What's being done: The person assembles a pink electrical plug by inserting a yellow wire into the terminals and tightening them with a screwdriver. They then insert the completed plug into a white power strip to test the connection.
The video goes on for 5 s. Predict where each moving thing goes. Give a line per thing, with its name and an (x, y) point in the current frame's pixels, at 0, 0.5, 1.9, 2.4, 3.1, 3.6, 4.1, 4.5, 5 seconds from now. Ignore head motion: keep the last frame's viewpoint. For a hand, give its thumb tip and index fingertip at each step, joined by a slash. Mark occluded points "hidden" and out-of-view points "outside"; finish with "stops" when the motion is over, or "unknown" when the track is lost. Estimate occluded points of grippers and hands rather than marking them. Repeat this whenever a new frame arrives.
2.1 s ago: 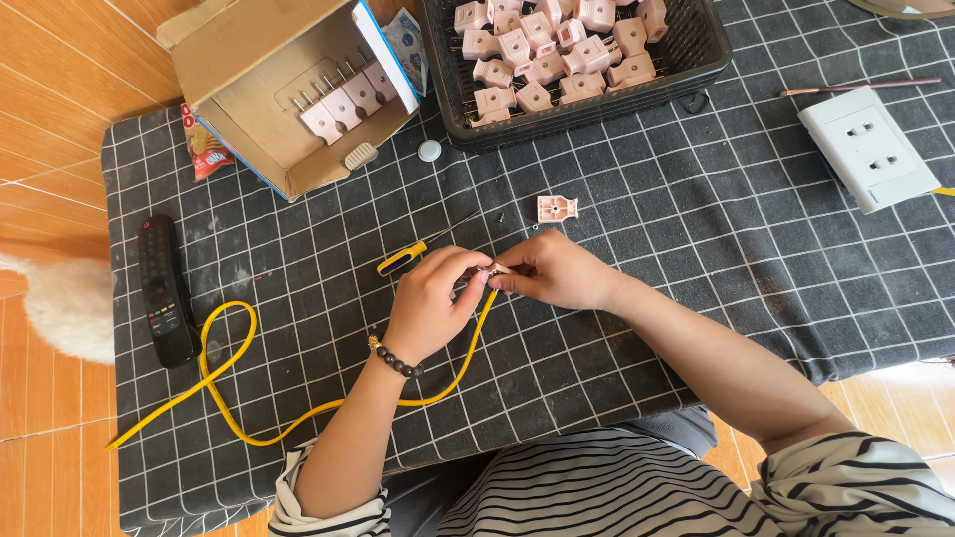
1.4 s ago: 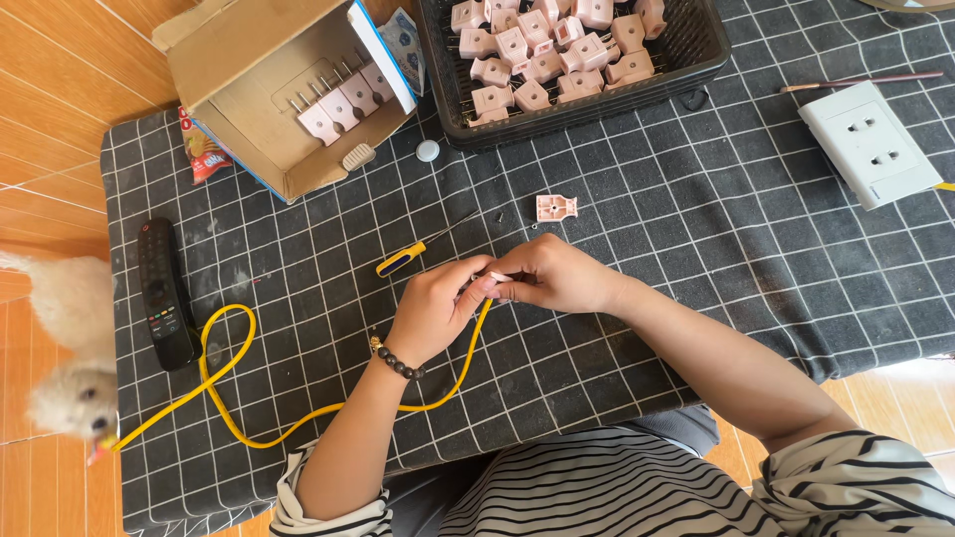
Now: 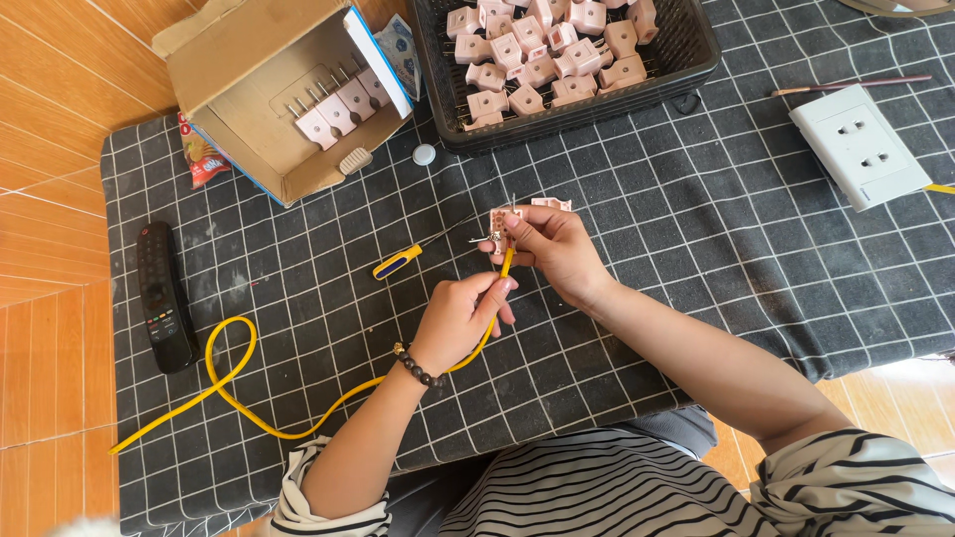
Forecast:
pink plug body with metal prongs: (503, 233) (486, 248) (492, 256) (492, 256) (493, 255) (493, 255) (496, 253) (501, 245) (495, 265)
yellow wire: (284, 436) (273, 447) stops
left hand: (506, 283)/(516, 291) (490, 268)/(505, 281) (495, 274)/(504, 309) (497, 275)/(506, 310) (498, 276)/(507, 309) (498, 277)/(507, 308) (499, 276)/(505, 305) (474, 261)/(467, 245) (464, 261)/(475, 255)
right hand: (504, 215)/(489, 216) (484, 248)/(475, 235) (484, 260)/(469, 271) (485, 260)/(472, 270) (486, 256)/(472, 266) (483, 259)/(475, 273) (474, 264)/(466, 281) (493, 227)/(481, 249) (487, 247)/(473, 272)

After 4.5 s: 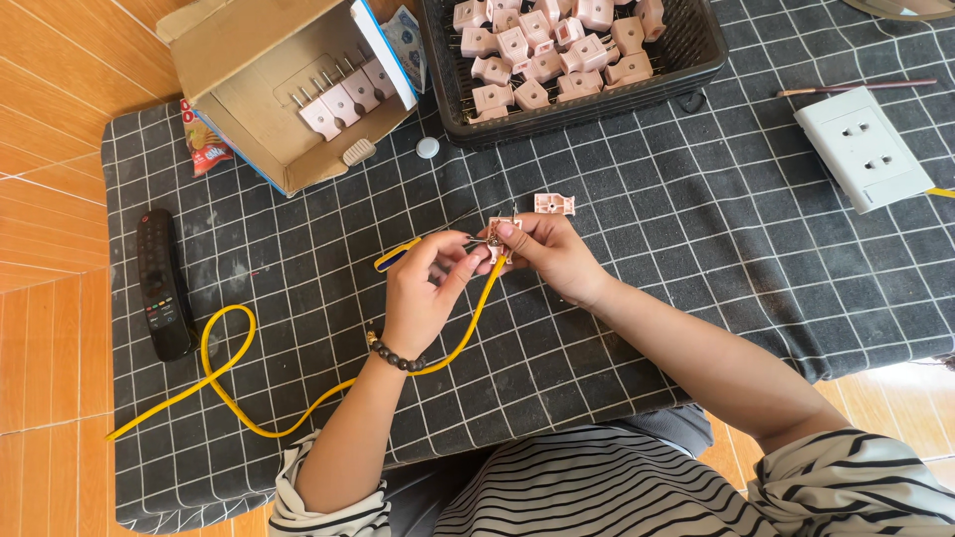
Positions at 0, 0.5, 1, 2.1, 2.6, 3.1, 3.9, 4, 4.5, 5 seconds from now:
pink plug body with metal prongs: (503, 239) (496, 259) (493, 288) (494, 302) (499, 306) (498, 301) (500, 250) (501, 248) (487, 281) (490, 286)
left hand: (475, 255)/(468, 239) (465, 254)/(477, 248) (462, 261)/(476, 268) (473, 272)/(488, 285) (474, 277)/(490, 284) (476, 269)/(493, 274) (496, 277)/(490, 234) (496, 276)/(490, 232) (468, 241)/(470, 218) (565, 216)/(581, 182)
right hand: (495, 221)/(483, 242) (489, 240)/(474, 265) (478, 272)/(475, 299) (485, 311)/(485, 326) (490, 309)/(491, 331) (490, 303)/(481, 319) (482, 247)/(472, 255) (485, 244)/(475, 254) (469, 288)/(461, 291) (480, 292)/(466, 295)

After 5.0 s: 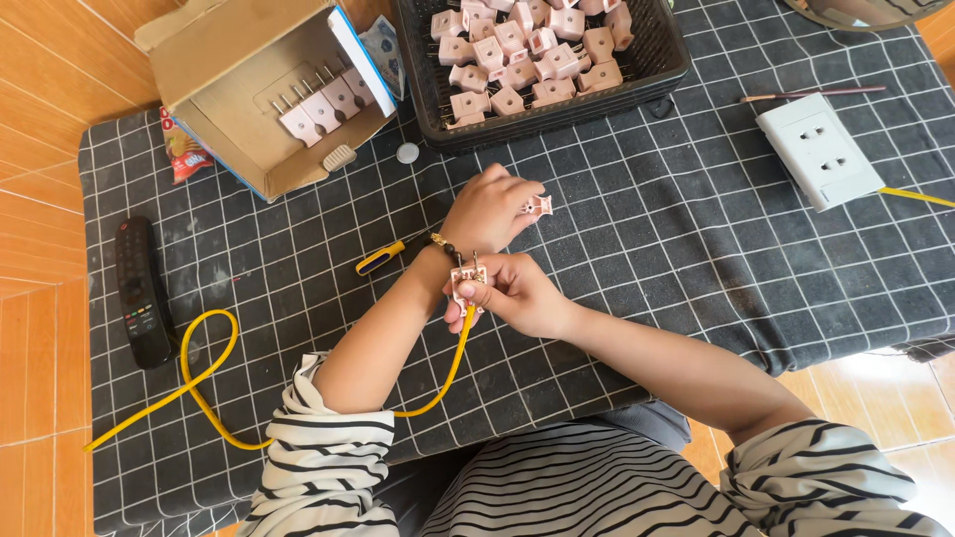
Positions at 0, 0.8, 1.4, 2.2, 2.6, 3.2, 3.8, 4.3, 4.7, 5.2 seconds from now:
pink plug body with metal prongs: (469, 283) (472, 256) (476, 247) (480, 243) (482, 245) (486, 238) (481, 234) (471, 254) (449, 270) (459, 261)
pink plug cover half: (534, 206) (433, 231) (451, 234) (456, 242) (472, 245) (476, 236) (482, 231) (467, 253) (445, 269) (456, 261)
left hand: (542, 215)/(557, 182) (429, 229)/(428, 219) (444, 248)/(443, 246) (448, 257)/(450, 255) (469, 263)/(470, 260) (469, 261)/(486, 242) (471, 261)/(474, 228) (453, 253)/(453, 278) (439, 247)/(447, 285) (450, 239)/(459, 274)
right hand: (459, 289)/(445, 293) (461, 255)/(451, 264) (457, 247)/(452, 258) (460, 242)/(456, 250) (465, 246)/(462, 248) (470, 251)/(471, 250) (462, 262)/(462, 243) (462, 278)/(444, 220) (480, 254)/(462, 210) (476, 243)/(479, 226)

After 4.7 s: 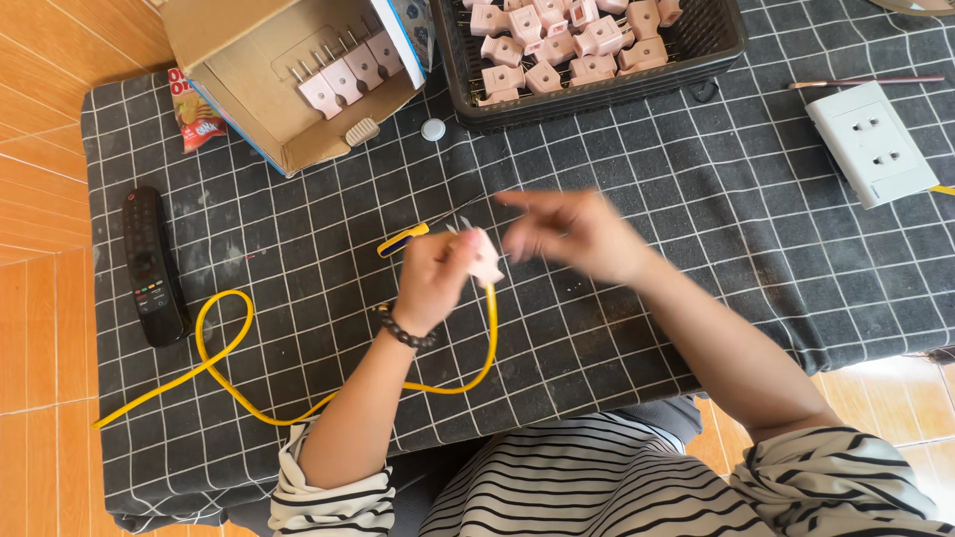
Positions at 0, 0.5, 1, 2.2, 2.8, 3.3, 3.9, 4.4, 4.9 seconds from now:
pink plug body with metal prongs: (482, 258) (489, 249) (500, 252) (492, 242) (483, 237) (488, 239) (500, 253) (499, 254) (493, 250)
pink plug cover half: (482, 258) (489, 249) (500, 252) (492, 242) (483, 237) (488, 239) (500, 253) (499, 254) (493, 250)
tiny metal nut: (541, 213) (541, 213) (541, 213) (541, 213) (541, 213) (535, 216) (507, 226) hidden hidden
left hand: (473, 234)/(478, 274) (482, 226)/(488, 262) (496, 229)/(498, 268) (483, 219)/(497, 250) (473, 215)/(486, 247) (481, 215)/(490, 251) (491, 229)/(495, 267) (492, 223)/(494, 266) (483, 223)/(487, 266)
right hand: (517, 242)/(498, 195) (505, 230)/(508, 212) (507, 207)/(509, 202) (491, 240)/(492, 210) (550, 218)/(547, 209) (542, 224)/(542, 223) (508, 227)/(504, 229) (505, 235)/(495, 243) (508, 236)/(493, 246)

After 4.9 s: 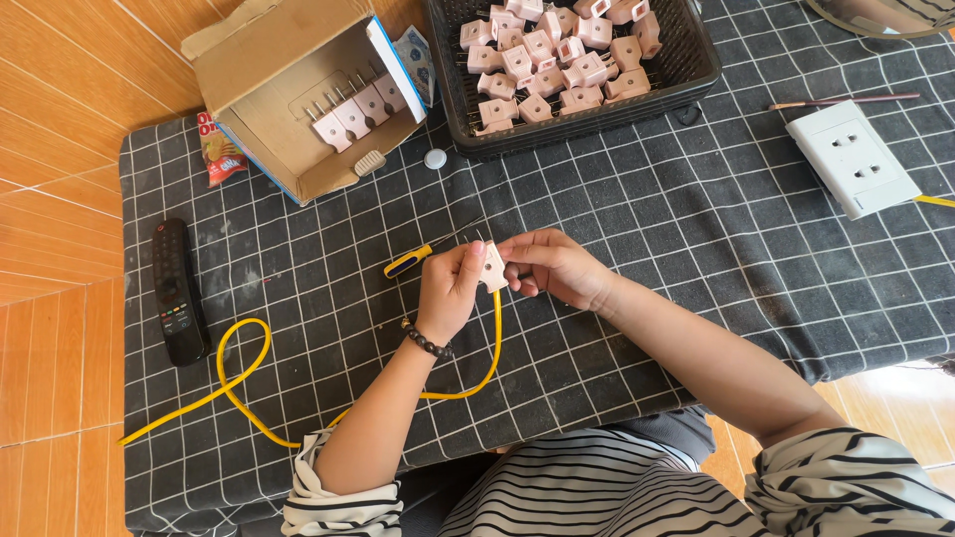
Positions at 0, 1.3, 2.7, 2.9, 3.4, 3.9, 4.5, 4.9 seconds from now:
pink plug body with metal prongs: (489, 265) (510, 228) (538, 183) (537, 183) (534, 189) stops
pink plug cover half: (489, 265) (510, 228) (536, 184) (536, 185) (532, 189) stops
yellow wire: (284, 443) (286, 434) (295, 403) stops
yellow and blue screwdriver: (422, 252) hidden (463, 241) stops
left hand: (479, 240)/(485, 280) (468, 250)/(457, 239) (464, 258)/(462, 240) (459, 256)/(467, 248) (462, 257)/(472, 249) (455, 248)/(449, 225) (464, 250)/(464, 235) (458, 249)/(456, 225)
right hand: (503, 252)/(490, 262) (497, 243)/(493, 231) (522, 199)/(534, 192) (521, 200)/(535, 192) (518, 206)/(535, 196) stops

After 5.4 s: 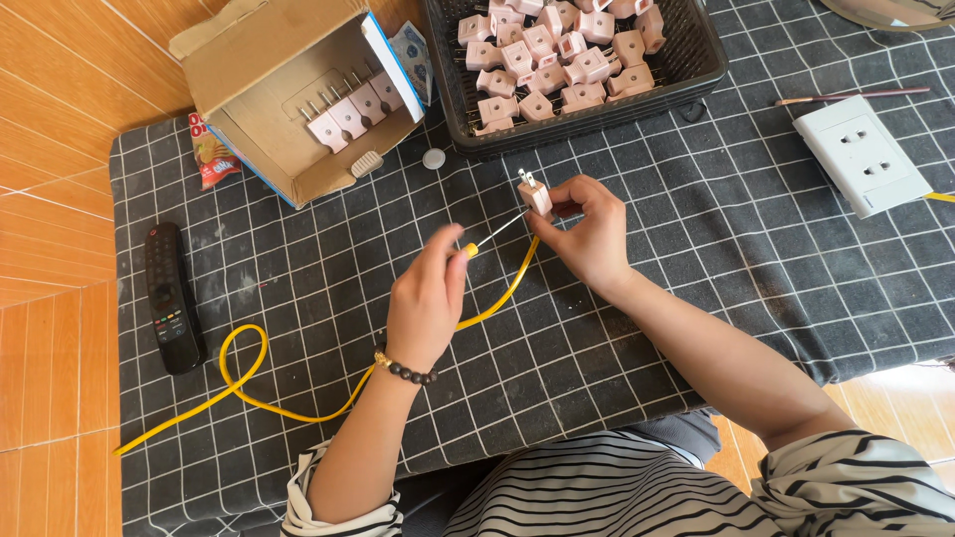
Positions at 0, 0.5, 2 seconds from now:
left hand: (460, 256)/(461, 233) (472, 261)/(482, 246) (456, 242)/(473, 250)

